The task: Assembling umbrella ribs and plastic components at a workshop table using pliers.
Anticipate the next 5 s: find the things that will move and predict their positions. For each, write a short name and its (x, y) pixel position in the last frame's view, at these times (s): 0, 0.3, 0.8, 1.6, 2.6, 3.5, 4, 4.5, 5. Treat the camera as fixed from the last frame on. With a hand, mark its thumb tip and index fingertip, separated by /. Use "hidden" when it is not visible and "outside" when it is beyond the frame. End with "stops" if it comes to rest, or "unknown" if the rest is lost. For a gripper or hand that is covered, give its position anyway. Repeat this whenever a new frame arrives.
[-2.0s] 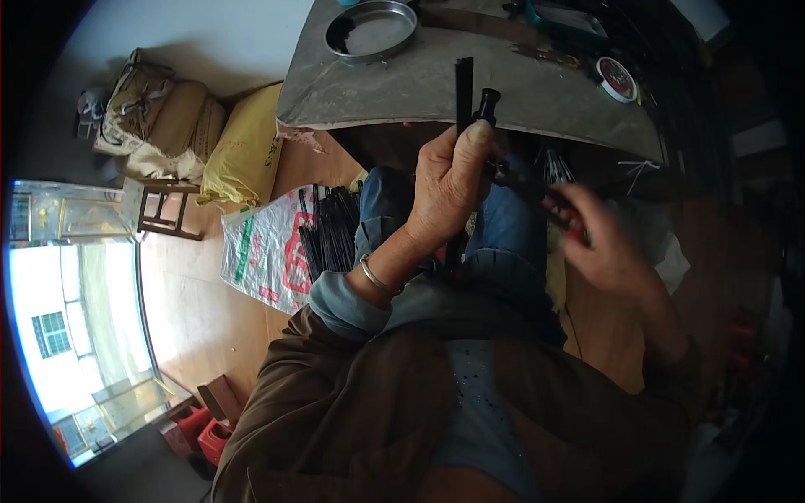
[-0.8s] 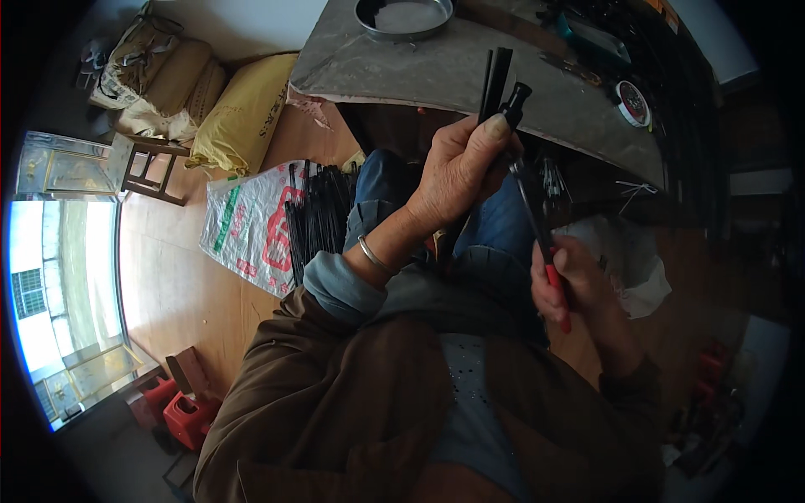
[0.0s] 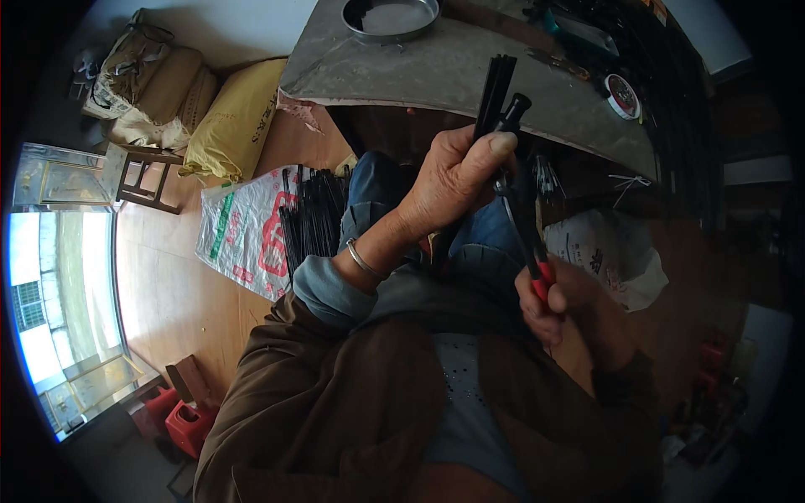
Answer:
red-handled pincer pliers: (526, 239) (539, 204) (534, 221) (529, 215) (601, 129) (631, 73) (557, 102) (516, 90) (506, 83)
black umbrella rib assembly: (473, 166) (462, 160) (469, 157) (461, 151) (457, 140) (466, 138) (448, 138) (443, 142) (428, 141)
left hand: (507, 132)/(509, 173) (488, 115)/(498, 154) (484, 102)/(509, 157) (472, 92)/(500, 146) (458, 71)/(484, 108) (462, 77)/(488, 113) (444, 91)/(476, 111) (438, 103)/(470, 121) (414, 89)/(458, 94)
right hand: (559, 300)/(536, 313) (547, 243)/(552, 203) (546, 243)/(514, 243) (535, 233)/(506, 239) (617, 140)/(620, 121) (629, 86)/(631, 90) (524, 101)/(514, 120) (476, 89)/(466, 101) (475, 87)/(467, 95)

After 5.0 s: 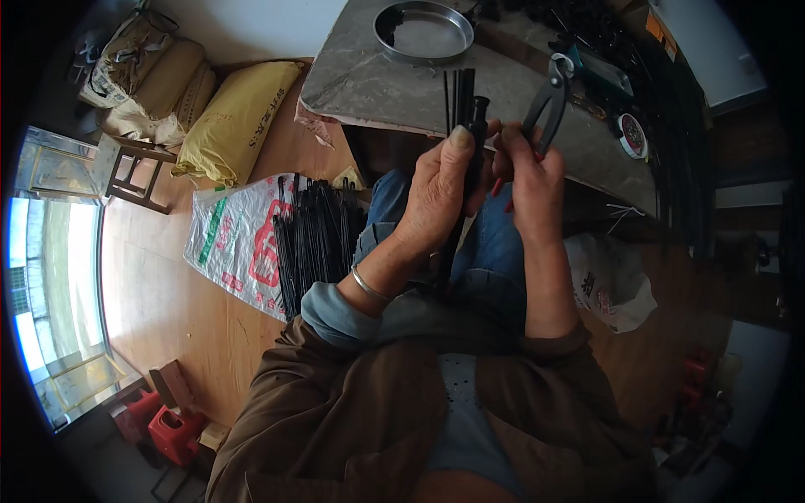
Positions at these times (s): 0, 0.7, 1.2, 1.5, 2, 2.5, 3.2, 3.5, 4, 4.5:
red-handled pincer pliers: (541, 126) (536, 150) (537, 157) (531, 159) (540, 161) (539, 162) (540, 243) (554, 260) (560, 265) (571, 250)
black umbrella rib assembly: (463, 179) (467, 178) (467, 177) (467, 178) (470, 179) (469, 181) (476, 182) (489, 192) (495, 192) (485, 190)
left hand: (460, 127)/(492, 131) (464, 124)/(501, 142) (467, 125)/(505, 145) (471, 128)/(507, 152) (472, 128)/(509, 150) (470, 130)/(508, 151) (486, 121)/(514, 176) (505, 132)/(523, 191) (509, 134)/(526, 191) (497, 125)/(516, 180)
right hand: (511, 127)/(500, 133) (502, 159)/(491, 164) (498, 163)/(492, 165) (499, 163)/(492, 162) (508, 162)/(496, 161) (502, 166)/(495, 165) (527, 262)/(517, 252) (548, 269)/(527, 261) (549, 273)/(532, 283) (558, 256)/(547, 257)

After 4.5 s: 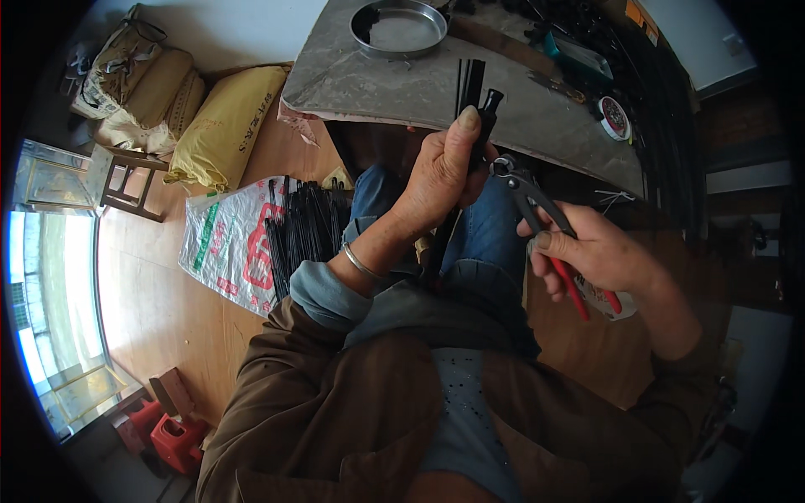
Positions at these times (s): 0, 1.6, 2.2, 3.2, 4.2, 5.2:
red-handled pincer pliers: (550, 226) (554, 119) stops
black umbrella rib assembly: (458, 172) (532, 190) (470, 224) (464, 227) (473, 202) (475, 198)
left hand: (464, 107)/(490, 161) (394, 134)/(440, 160) (527, 170)/(524, 154) (499, 140)/(484, 184) (462, 74)/(469, 84) (482, 77)/(486, 98)
right hand: (536, 232)/(527, 236) (591, 197)/(572, 182) (453, 207)/(463, 193) (489, 201)/(495, 197) (491, 173)/(489, 167) (482, 169)/(477, 170)

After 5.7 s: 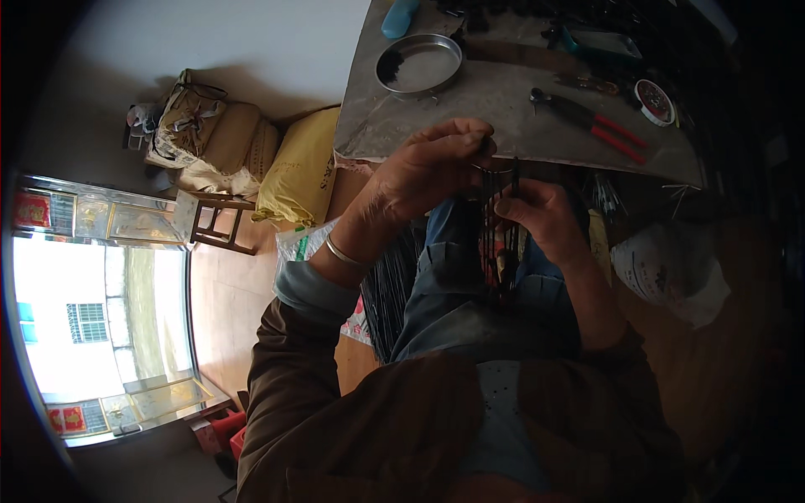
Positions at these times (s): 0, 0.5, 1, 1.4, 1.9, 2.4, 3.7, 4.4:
black umbrella rib assembly: (501, 230) (487, 233) (491, 229) (499, 231) (502, 226) (507, 238) (499, 243) (498, 252)
left hand: (467, 134)/(488, 132) (460, 143)/(477, 150) (474, 143)/(475, 151) (491, 157)/(492, 148) (493, 163)/(492, 140) (500, 182)/(507, 162) (487, 185)/(489, 163) (503, 204)/(501, 192)

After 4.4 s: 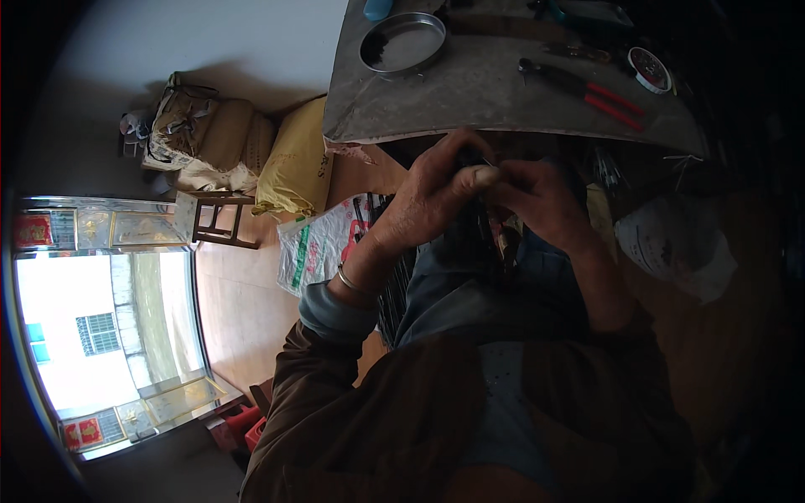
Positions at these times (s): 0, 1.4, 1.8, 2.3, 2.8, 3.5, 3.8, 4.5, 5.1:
red-handled pincer pliers: (581, 89) (581, 89) (581, 89) (593, 68) (522, 154) (514, 198) (519, 206) (516, 214) (516, 229)
black umbrella rib assembly: (493, 226) (466, 198) (453, 200) (456, 194) (451, 199) (451, 200) (456, 207) (456, 209) (462, 211)
left hand: (493, 174)/(492, 163) (446, 136)/(478, 152) (408, 130)/(465, 154) (413, 116)/(470, 149) (420, 115)/(471, 146) (425, 120)/(475, 156) (425, 122)/(477, 157) (425, 124)/(475, 159) (430, 132)/(483, 168)
right hand: (485, 190)/(494, 203) (481, 121)/(487, 130) (549, 97)/(555, 101) (594, 92)/(600, 91) (565, 158)/(564, 139) (550, 219)/(541, 214) (553, 248)/(540, 224) (561, 225)/(552, 230) (532, 252)/(524, 257)

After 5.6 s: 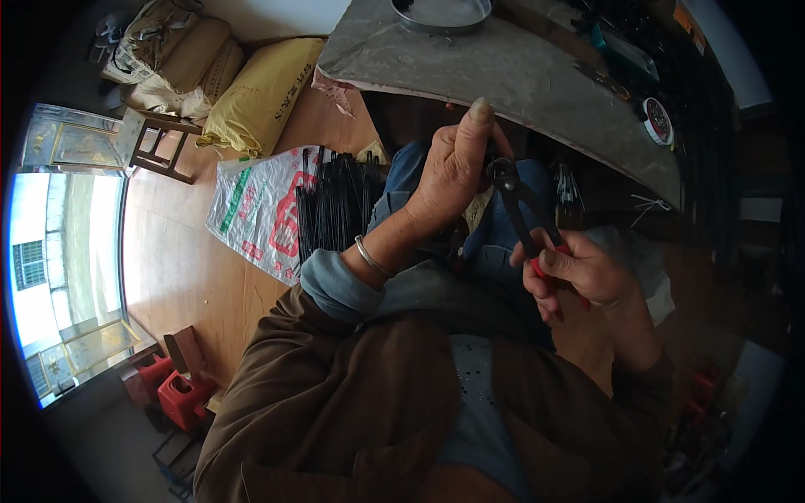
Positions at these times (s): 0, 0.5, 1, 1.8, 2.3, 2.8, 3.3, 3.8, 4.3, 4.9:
red-handled pincer pliers: (532, 226) (528, 230) (581, 170) (666, 96) (682, 98) (590, 105) (525, 97) (500, 104) (494, 111) (492, 110)
black umbrella rib assembly: (470, 191) (462, 191) (454, 191) (477, 177) (473, 186) (476, 182) (450, 190) (428, 177) stops
right hand: (541, 247)/(516, 262) (529, 242)/(517, 276) (590, 175)/(596, 166) (661, 108)/(662, 108) (673, 104)/(671, 107) (568, 102)/(558, 114) (485, 94)/(478, 103) (474, 100)/(465, 110) (466, 119)/(459, 126) (465, 117)/(457, 125)

